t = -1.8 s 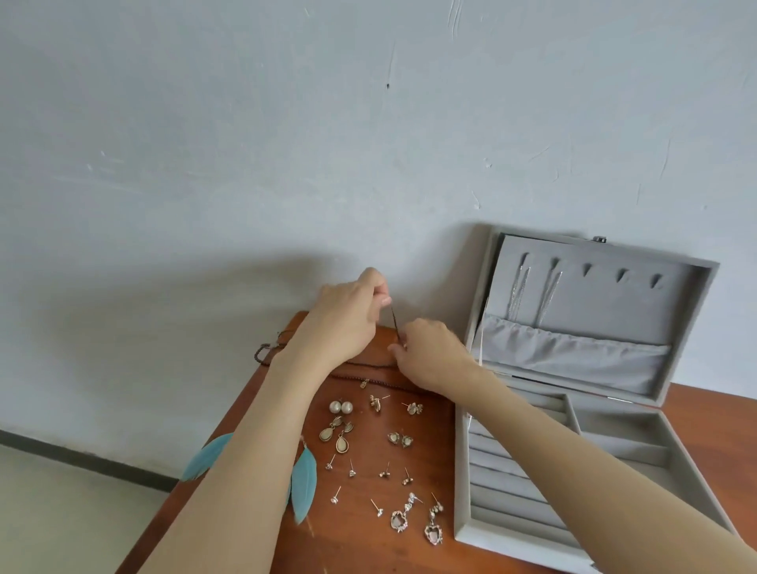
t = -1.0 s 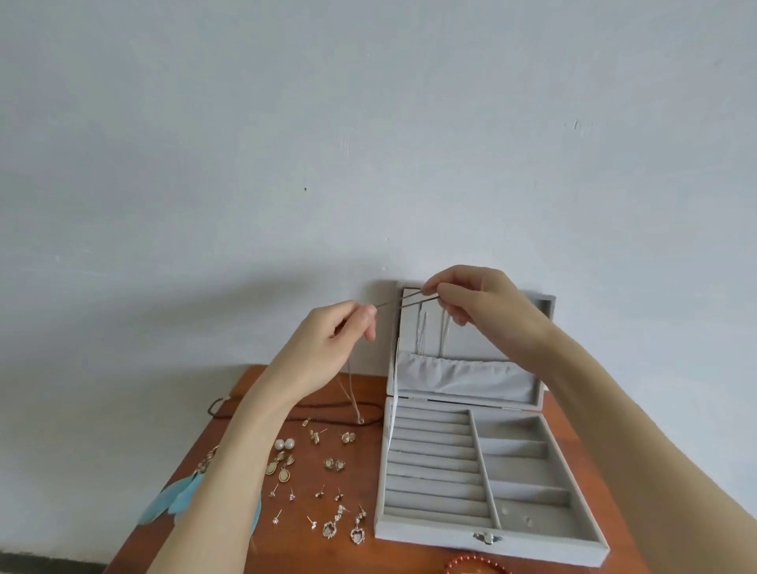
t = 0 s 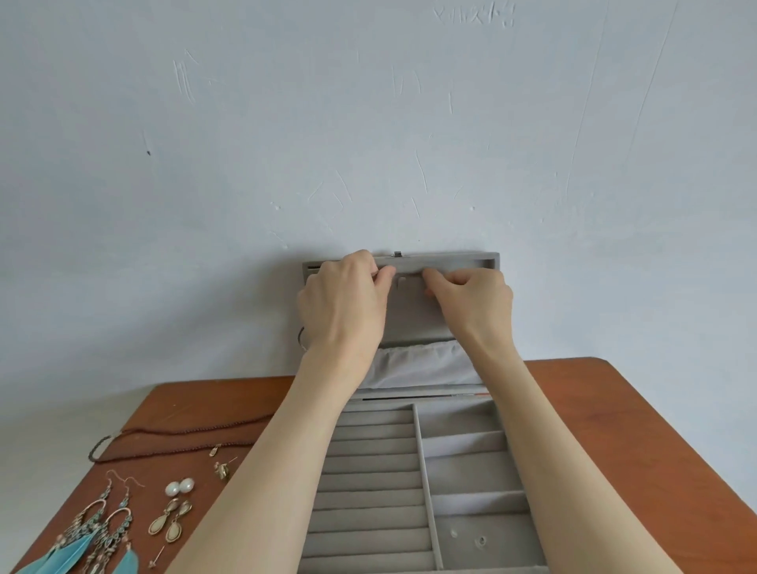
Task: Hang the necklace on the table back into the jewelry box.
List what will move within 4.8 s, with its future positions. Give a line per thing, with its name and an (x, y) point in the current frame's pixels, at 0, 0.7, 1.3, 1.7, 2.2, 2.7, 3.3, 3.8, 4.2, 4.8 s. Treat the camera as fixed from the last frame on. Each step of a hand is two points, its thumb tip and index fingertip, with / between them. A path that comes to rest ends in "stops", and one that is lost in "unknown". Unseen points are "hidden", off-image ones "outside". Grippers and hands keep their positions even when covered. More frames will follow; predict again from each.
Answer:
thin cord necklace with white pendant: (408, 276) (417, 299) (423, 310) (417, 302) (415, 304) (409, 298) (406, 310) (402, 315) (403, 308) (406, 306)
left hand: (390, 255)/(371, 284) (372, 289)/(397, 308) (406, 296)/(421, 300) (403, 342)/(398, 345) (402, 362)/(405, 356) (393, 362)/(402, 358) (392, 359)/(401, 358) (389, 344)/(391, 348) (387, 330)/(385, 334) (388, 279)/(385, 280)
right hand: (431, 268)/(434, 300) (445, 313)/(441, 347) (441, 328)/(447, 353) (440, 322)/(442, 347) (430, 323)/(440, 353) (422, 311)/(422, 332) (421, 326)/(423, 346) (429, 333)/(422, 335) (431, 313)/(437, 317) (420, 269)/(421, 275)

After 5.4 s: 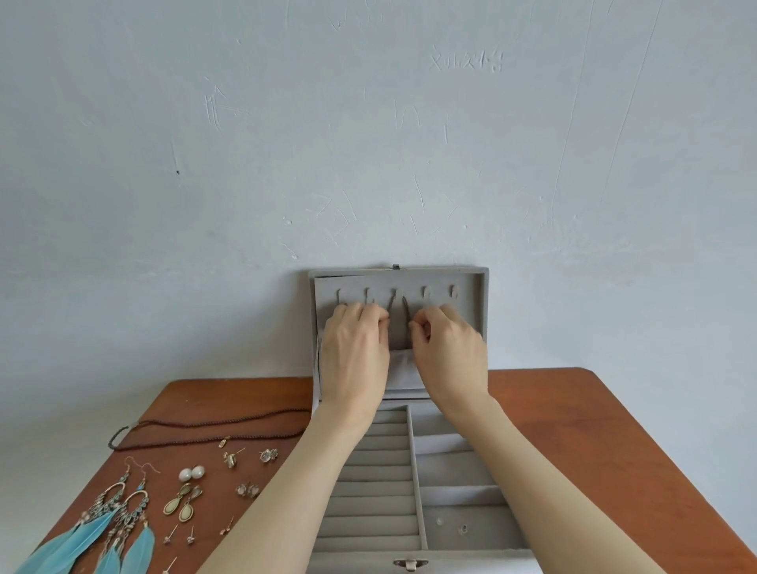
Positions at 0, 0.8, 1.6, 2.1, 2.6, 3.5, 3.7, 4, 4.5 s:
dark red beaded necklace: (207, 432) (207, 432) (236, 410) (257, 375) (420, 506) outside outside outside (719, 527)
left hand: (379, 330)/(382, 328) (296, 386)/(309, 363) (200, 377)/(205, 387) (175, 341)/(175, 333) (290, 441)/(303, 444) outside outside outside (616, 545)/(675, 561)
right hand: (420, 323)/(420, 330) (355, 382)/(350, 363) (254, 405)/(259, 399) (337, 291)/(361, 301) (582, 410)/(543, 369) outside outside outside outside

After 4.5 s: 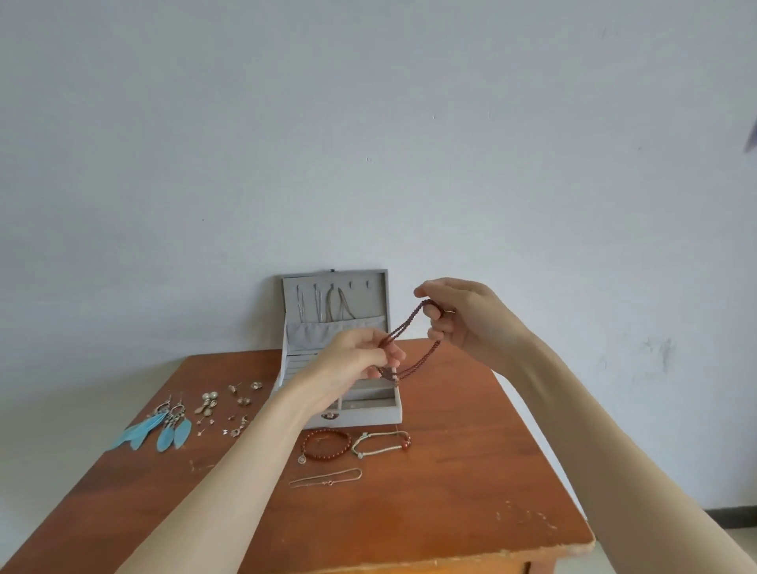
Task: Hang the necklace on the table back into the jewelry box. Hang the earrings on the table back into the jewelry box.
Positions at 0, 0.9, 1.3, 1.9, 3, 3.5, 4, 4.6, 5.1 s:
dark red beaded necklace: (414, 341) (351, 298) (351, 308) (346, 307) (348, 301) stops
left hand: (389, 358)/(399, 353) (345, 273)/(345, 289) (347, 275)/(340, 296) (343, 315)/(339, 319) (338, 320)/(336, 318) (339, 323)/(341, 319) (328, 320)/(333, 311) (192, 369)/(204, 365) (172, 387)/(176, 386)
right hand: (419, 289)/(413, 299) (361, 279)/(367, 292) (366, 281)/(370, 296) (357, 312)/(363, 323) (360, 325)/(364, 321) (355, 324)/(357, 320) (356, 341)/(354, 329) (252, 372)/(251, 365) (188, 383)/(190, 386)

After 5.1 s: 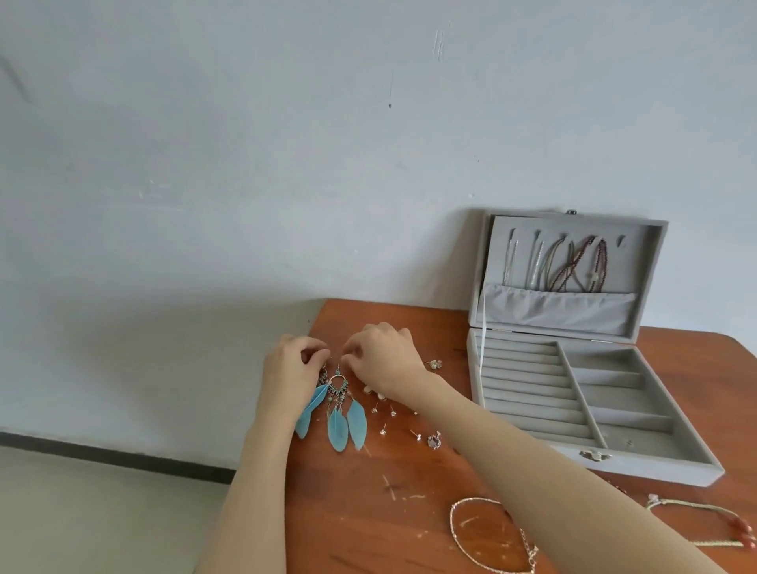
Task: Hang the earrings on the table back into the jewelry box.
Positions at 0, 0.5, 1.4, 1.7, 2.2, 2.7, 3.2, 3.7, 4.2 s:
blue feather earring: (312, 401) (314, 396) (545, 349) (627, 306) (622, 296) (626, 296) (626, 321) (597, 294) (583, 278)
blue feather earring: (343, 411) (345, 404) (674, 369) (709, 327) (673, 340) (687, 344) (672, 347) (661, 350) hidden
left hand: (324, 346)/(326, 343) (327, 341)/(332, 339) (592, 286)/(612, 281) (625, 245)/(644, 240) (625, 229)/(630, 231) (621, 234)/(629, 239) (614, 253)/(619, 242) (596, 285)/(585, 280) (584, 266)/(575, 276)
right hand: (346, 346)/(343, 347) (354, 342)/(347, 345) (657, 299)/(647, 305) (677, 277)/(674, 269) (634, 276)/(620, 281) (646, 273)/(622, 285) (634, 283)/(624, 272) (634, 275)/(617, 289) (623, 289)/(611, 276)

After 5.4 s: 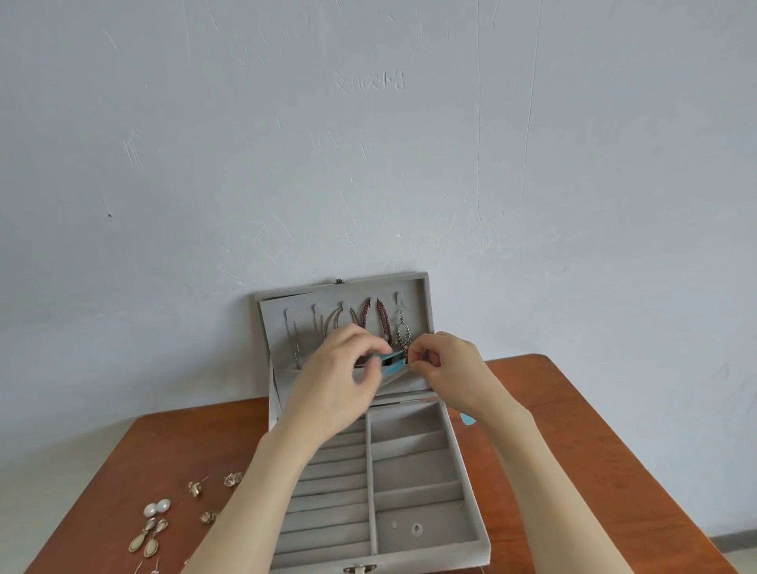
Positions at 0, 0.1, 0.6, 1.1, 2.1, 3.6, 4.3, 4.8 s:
blue feather earring: (399, 348) (399, 350) (405, 336) (380, 320) stops
blue feather earring: (466, 418) (465, 415) (466, 411) (448, 385) (421, 393) (362, 347) (369, 362) (406, 381)
left hand: (378, 357)/(392, 351) (412, 369)/(410, 359) (371, 358)/(401, 347) (407, 350)/(409, 340) (403, 354)/(406, 349) (348, 337)/(336, 372) (366, 356)/(357, 391) (352, 336)/(358, 337)
right hand: (416, 360)/(409, 363) (418, 361)/(410, 362) (414, 337)/(414, 358) (459, 280)/(401, 286) (424, 290)/(391, 269) (394, 345)/(374, 352) (406, 330)/(392, 322) (387, 333)/(383, 326)

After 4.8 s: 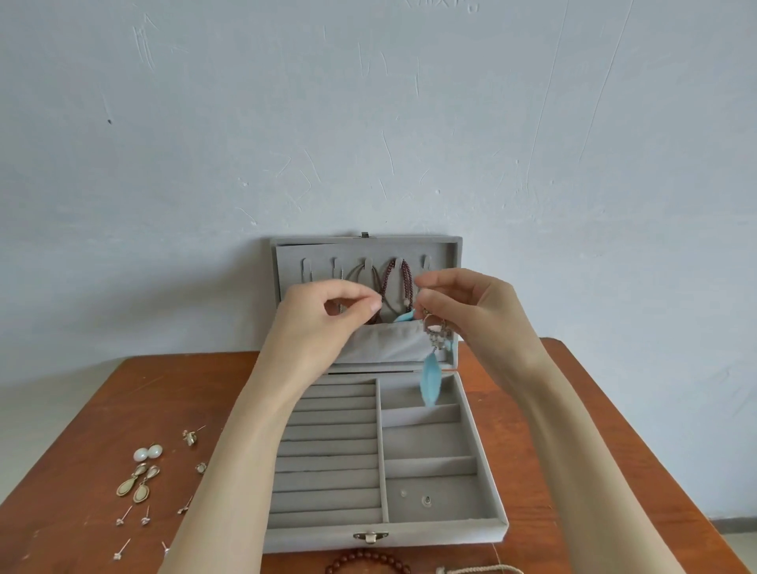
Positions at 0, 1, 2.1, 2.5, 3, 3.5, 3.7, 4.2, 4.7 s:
blue feather earring: (433, 349) (383, 341) (402, 309) (411, 307) (413, 312) (406, 316) (407, 311) (419, 284) (424, 299)
left hand: (380, 295)/(388, 296) (391, 288)/(401, 304) (382, 329)/(387, 320) (378, 323)/(389, 321) (381, 326)/(391, 324) (380, 326)/(390, 325) (378, 327)/(388, 326) (373, 326)/(383, 325) (360, 325)/(369, 312)
right hand: (418, 296)/(415, 287) (400, 306)/(398, 308) (428, 265)/(419, 279) (434, 251)/(425, 269) (437, 249)/(436, 268) (414, 321)/(404, 307) (411, 336)/(393, 327) (408, 333)/(404, 345) (402, 349)/(391, 336)

